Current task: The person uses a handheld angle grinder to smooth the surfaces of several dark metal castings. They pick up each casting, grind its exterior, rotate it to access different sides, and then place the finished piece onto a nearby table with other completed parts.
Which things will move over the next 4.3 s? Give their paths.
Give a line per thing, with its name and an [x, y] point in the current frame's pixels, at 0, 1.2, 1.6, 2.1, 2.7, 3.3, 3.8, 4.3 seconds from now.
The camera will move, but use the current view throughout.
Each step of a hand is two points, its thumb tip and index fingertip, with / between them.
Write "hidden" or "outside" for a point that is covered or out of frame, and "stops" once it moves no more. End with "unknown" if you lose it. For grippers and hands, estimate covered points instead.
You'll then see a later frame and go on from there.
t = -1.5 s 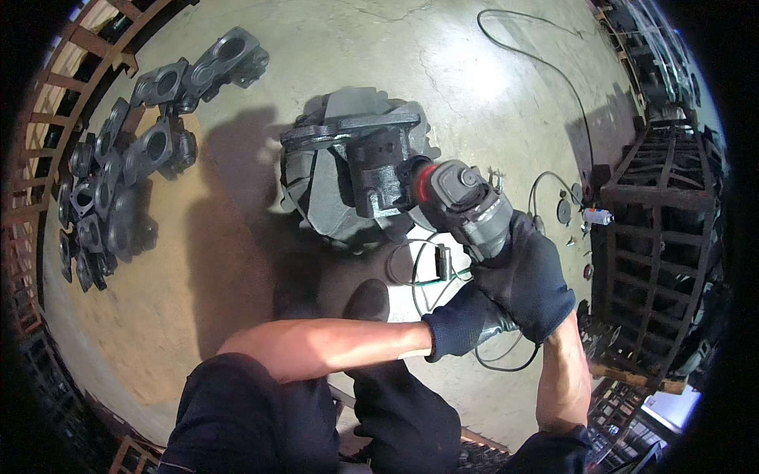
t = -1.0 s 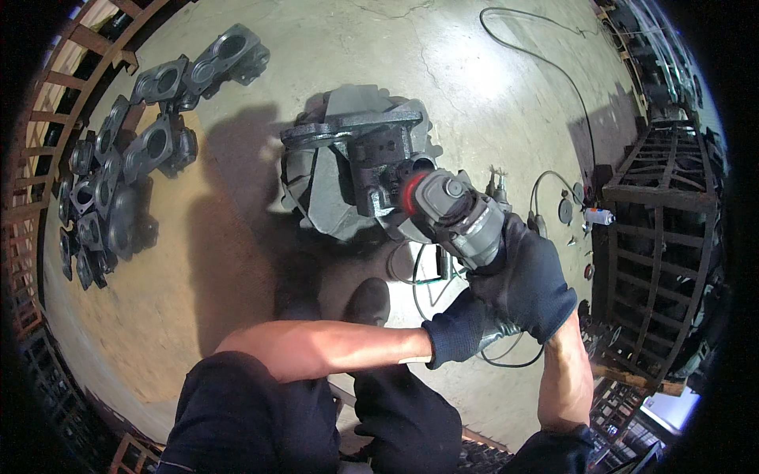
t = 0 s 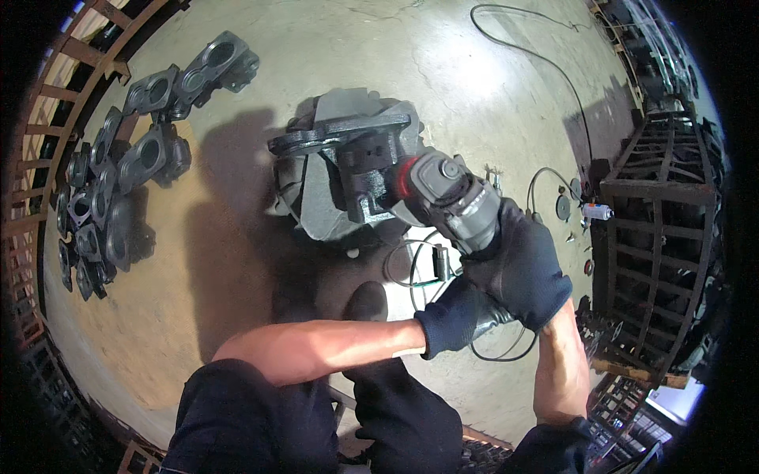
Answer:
angle grinder with red wire wheel: [476, 225] [498, 232] [496, 225] [494, 249] [492, 240] [475, 212] [490, 220] [505, 269]
left hand: [514, 308]/[519, 278] [521, 317]/[526, 287] [515, 309]/[520, 285] [506, 327]/[512, 306] [514, 317]/[521, 286] [509, 309]/[513, 287] [512, 307]/[513, 293] [471, 334]/[463, 315]
right hand: [474, 257]/[490, 223] [483, 261]/[499, 228] [481, 253]/[498, 222] [481, 281]/[494, 245] [485, 275]/[495, 232] [479, 253]/[493, 217] [483, 253]/[495, 217] [476, 289]/[481, 278]

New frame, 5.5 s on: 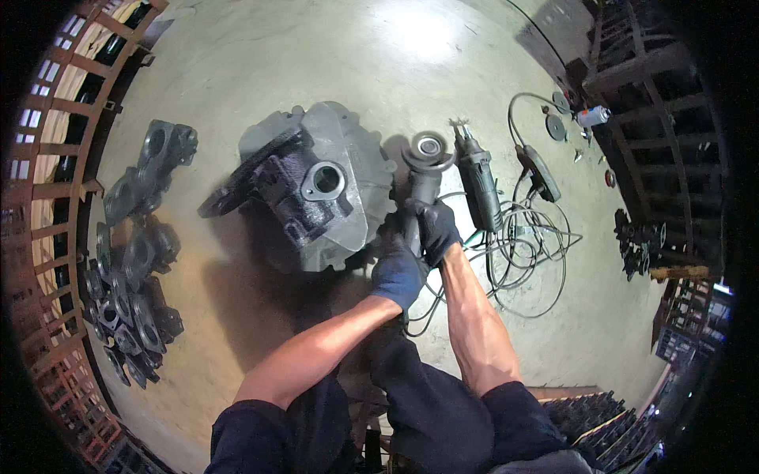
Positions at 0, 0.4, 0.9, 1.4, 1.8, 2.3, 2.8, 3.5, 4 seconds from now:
angle grinder with red wire wheel: [420, 196] [413, 188] [399, 210] stops
dark metal flanged casting: [291, 184] [291, 184] [291, 184] [299, 185] [299, 184] [302, 184] [296, 186] [308, 200] [322, 279]
small metal cylindrical plug gauge: hidden hidden [438, 238] [452, 265] [333, 190] [289, 196] [278, 198] [448, 231] [445, 243]
left hand: [421, 252]/[400, 216] [420, 249]/[391, 222] [411, 270]/[398, 255] [279, 144]/[276, 142] [277, 142]/[275, 144] [280, 141]/[279, 144] [280, 142]/[277, 140] [309, 161]/[298, 172] [418, 348]/[325, 319]
right hand: [408, 208]/[409, 204] [423, 204]/[426, 209] [436, 237]/[444, 228] [454, 244]/[447, 242] [369, 201]/[365, 170] [343, 187]/[329, 164] [330, 193]/[324, 170] [465, 238]/[459, 231] [448, 313]/[433, 310]

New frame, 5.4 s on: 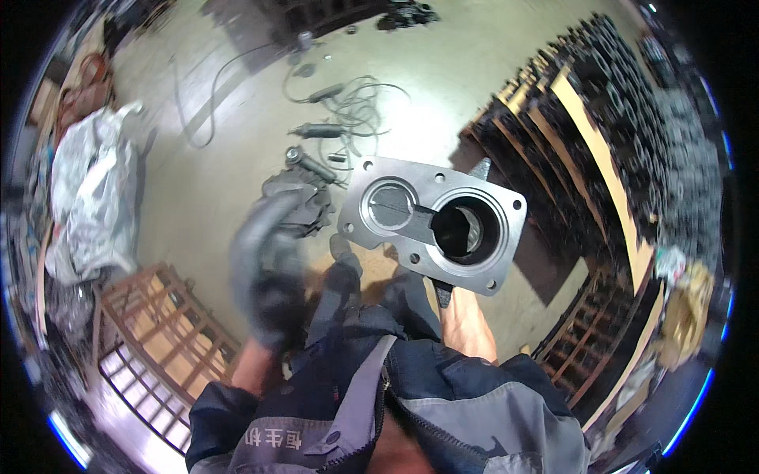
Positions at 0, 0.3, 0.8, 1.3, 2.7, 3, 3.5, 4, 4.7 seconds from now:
dark metal flanged casting: [433, 228] [495, 263] [564, 321] [591, 354] [655, 318] [659, 309] [667, 288] [673, 268] [681, 243]
left hand: [326, 258]/[313, 217] [498, 313]/[484, 267] [576, 307]/[573, 293] [598, 324]/[597, 328] [653, 304]/[652, 305] [663, 299]/[661, 297] [674, 285]/[675, 281] [676, 289]/[682, 280] [689, 240]/[690, 230]
right hand: [428, 217]/[416, 199] [507, 260]/[498, 242] [571, 335]/[567, 321] [597, 373]/[598, 365] [664, 328]/[660, 328] [663, 312]/[660, 308] [662, 287]/[664, 281] [665, 276]/[665, 269] [671, 244]/[673, 237]

